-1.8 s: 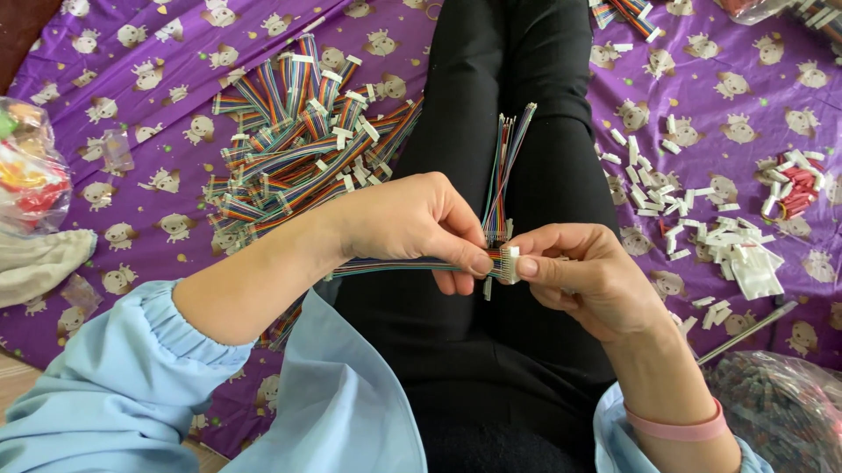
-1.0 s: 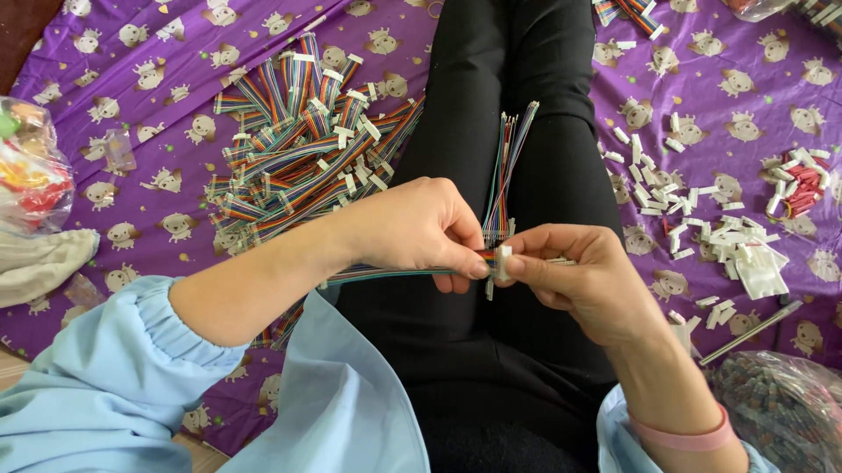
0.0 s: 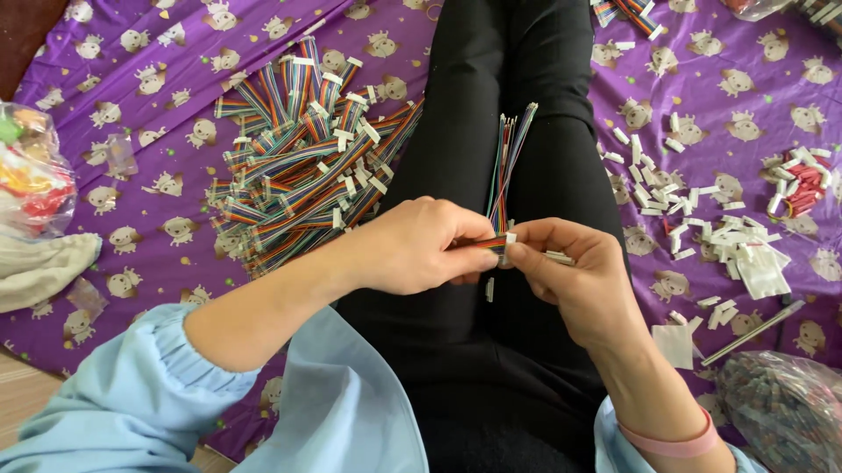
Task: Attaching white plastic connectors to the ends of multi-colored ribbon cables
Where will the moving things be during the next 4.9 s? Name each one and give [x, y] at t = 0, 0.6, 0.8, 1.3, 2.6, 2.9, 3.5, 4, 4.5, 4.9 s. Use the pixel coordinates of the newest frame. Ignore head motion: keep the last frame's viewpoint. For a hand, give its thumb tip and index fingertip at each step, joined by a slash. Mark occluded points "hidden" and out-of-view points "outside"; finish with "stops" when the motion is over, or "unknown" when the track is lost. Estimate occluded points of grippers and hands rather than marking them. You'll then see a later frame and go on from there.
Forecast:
rainbow ribbon cable: [474, 246] [461, 219] hidden hidden hidden hidden hidden hidden hidden hidden
rainbow ribbon cable: [501, 177] [501, 177] [501, 177] [484, 163] [476, 157] [448, 191] [460, 285] [456, 286] [451, 284] [445, 288]
white plastic connector: [508, 248] [480, 215] hidden hidden hidden hidden hidden hidden hidden hidden
left hand: [486, 252]/[485, 266] [450, 225]/[451, 228] [386, 184]/[393, 170] [483, 219]/[484, 232] [506, 210]/[513, 215] [434, 112]/[456, 115] [525, 252]/[525, 248] [519, 259]/[518, 258] [516, 262]/[516, 259] [511, 263]/[510, 261]
right hand: [503, 246]/[507, 237] [516, 224]/[514, 224] [508, 222]/[519, 237] [508, 219]/[509, 220] [492, 251]/[485, 258] [481, 273]/[469, 277] [530, 202]/[507, 205] [521, 207]/[506, 213] [521, 212]/[509, 223] [514, 215]/[496, 228]

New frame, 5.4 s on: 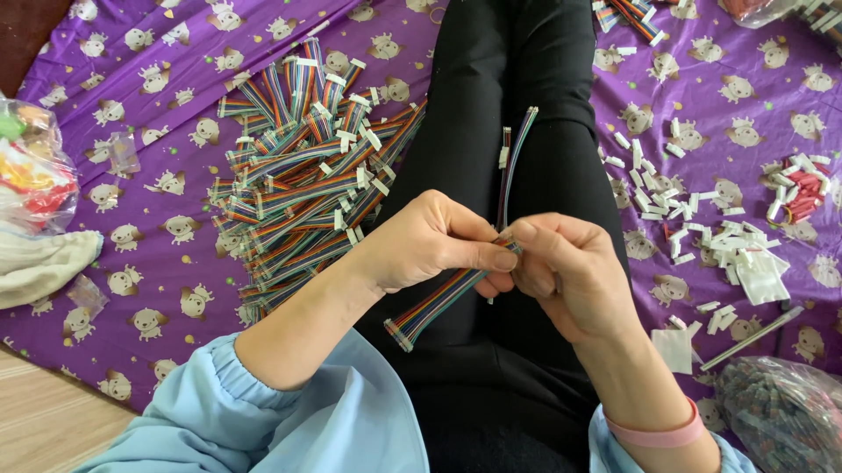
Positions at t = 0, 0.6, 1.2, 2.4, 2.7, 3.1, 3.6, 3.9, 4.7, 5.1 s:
rainbow ribbon cable: [450, 289] [447, 286] [451, 283] [455, 278] [456, 282] [458, 280] [452, 285] [456, 281] [452, 279] [437, 277]
handful of white connectors: hidden hidden hidden [548, 276] [546, 276] [543, 276] [540, 278] [538, 279] [535, 279] [532, 268]
left hand: [517, 270]/[518, 267] [516, 263]/[513, 263] [511, 261]/[510, 259] [513, 252]/[516, 251] [514, 252]/[518, 253] [509, 250]/[516, 250] [512, 251]/[515, 256] [511, 252]/[515, 256] [511, 256]/[512, 260] [495, 248]/[498, 258]
right hand: [522, 223]/[509, 231] [532, 221]/[512, 251] [530, 227]/[517, 254] [538, 207]/[515, 276] [533, 213]/[502, 249] [534, 214]/[497, 222] [521, 219]/[500, 233] [529, 215]/[497, 234] [533, 213]/[506, 223] [518, 243]/[497, 217]

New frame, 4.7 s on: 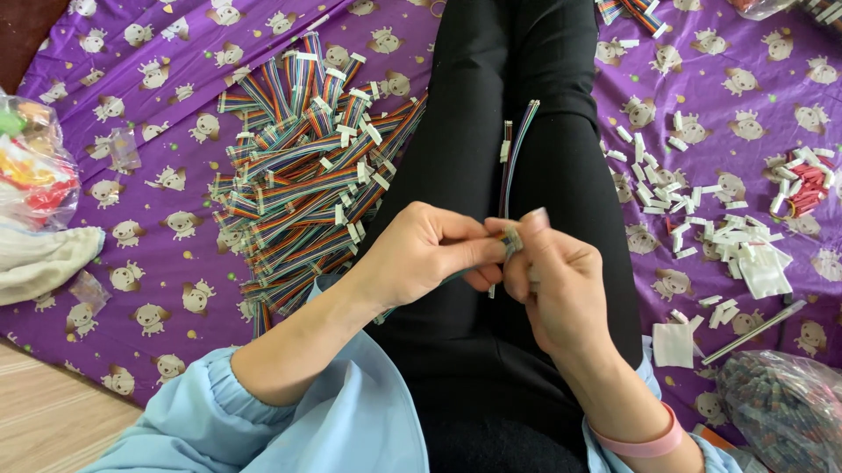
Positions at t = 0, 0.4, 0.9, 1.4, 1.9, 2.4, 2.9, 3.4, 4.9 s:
rainbow ribbon cable: [450, 276] [435, 274] [434, 281] [435, 296] [419, 291] [416, 290] [415, 286] stops
white plastic connector: hidden hidden [534, 256] [493, 255] [502, 271] stops
handful of white connectors: [533, 276] [530, 265] [537, 284] [530, 293] [539, 295] [541, 298] stops
left hand: [509, 253]/[509, 257] [493, 245]/[495, 254] [491, 262]/[494, 268] [499, 283]/[505, 284] [482, 283]/[484, 293] [483, 282]/[485, 289] [479, 282]/[479, 292] [482, 282]/[478, 288] [474, 256]/[485, 267]
right hand: [530, 209]/[503, 220] [516, 240]/[495, 214] [502, 261]/[498, 229] [499, 261]/[488, 244] [510, 268]/[494, 254] [511, 270]/[496, 254] [508, 269]/[496, 252] [505, 270]/[497, 253] [502, 265]/[501, 257]

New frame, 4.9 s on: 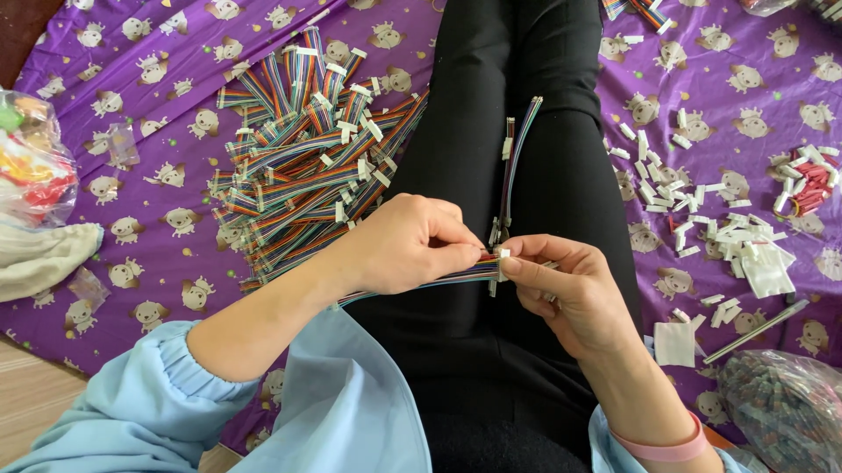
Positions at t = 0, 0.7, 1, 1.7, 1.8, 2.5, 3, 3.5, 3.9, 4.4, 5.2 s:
rainbow ribbon cable: [421, 281] [421, 282] [418, 286] [413, 292] [412, 292] [465, 271] [475, 270] [465, 249] [462, 247] [367, 151] hidden
rainbow ribbon cable: [512, 164] [512, 164] [512, 164] [512, 164] [512, 164] [512, 164] [512, 164] [512, 164] [512, 164] [512, 164] [499, 148]
white plastic connector: [503, 264] [501, 266] [501, 265] [500, 271] [499, 271] [500, 264] [496, 264] [497, 250] [506, 247] [389, 146] hidden
handful of white connectors: [549, 296] [547, 268] [545, 268] [547, 299] [547, 299] [546, 267] [539, 267] [540, 264] [549, 261] hidden hidden
left hand: [475, 253]/[486, 265] [479, 253]/[464, 277] [480, 257]/[467, 280] [469, 268]/[467, 283] [470, 267]/[464, 285] [475, 268]/[467, 289] [481, 264]/[475, 287] [475, 254]/[459, 267] [476, 259]/[457, 266] [386, 176]/[383, 159] [520, 221]/[532, 207]
right hand: [503, 262]/[503, 254] [500, 264]/[500, 254] [499, 264]/[500, 256] [498, 269]/[498, 261] [499, 269]/[498, 260] [499, 265]/[501, 257] [491, 265]/[495, 255] [498, 254]/[500, 245] [504, 246]/[506, 238] [527, 213]/[528, 220] [526, 226]/[522, 225]

